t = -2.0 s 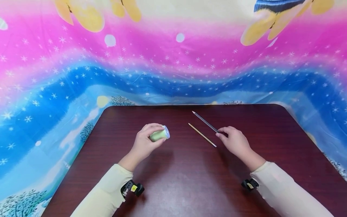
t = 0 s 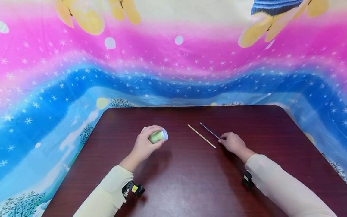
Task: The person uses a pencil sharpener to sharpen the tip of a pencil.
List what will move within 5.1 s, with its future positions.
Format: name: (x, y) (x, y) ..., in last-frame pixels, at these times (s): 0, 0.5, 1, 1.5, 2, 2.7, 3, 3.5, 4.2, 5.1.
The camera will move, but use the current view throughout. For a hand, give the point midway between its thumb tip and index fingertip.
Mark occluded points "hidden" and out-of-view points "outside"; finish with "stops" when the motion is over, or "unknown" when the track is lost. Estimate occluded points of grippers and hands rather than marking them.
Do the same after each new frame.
green cylindrical pencil sharpener with white top: (159, 136) (160, 137) (161, 137) (162, 138) (165, 139) (165, 138) (165, 137) (168, 135) (171, 135) (172, 135)
left hand: (165, 136) (166, 137) (167, 137) (168, 138) (169, 139) (168, 138) (168, 137) (171, 136) (174, 134) (175, 134)

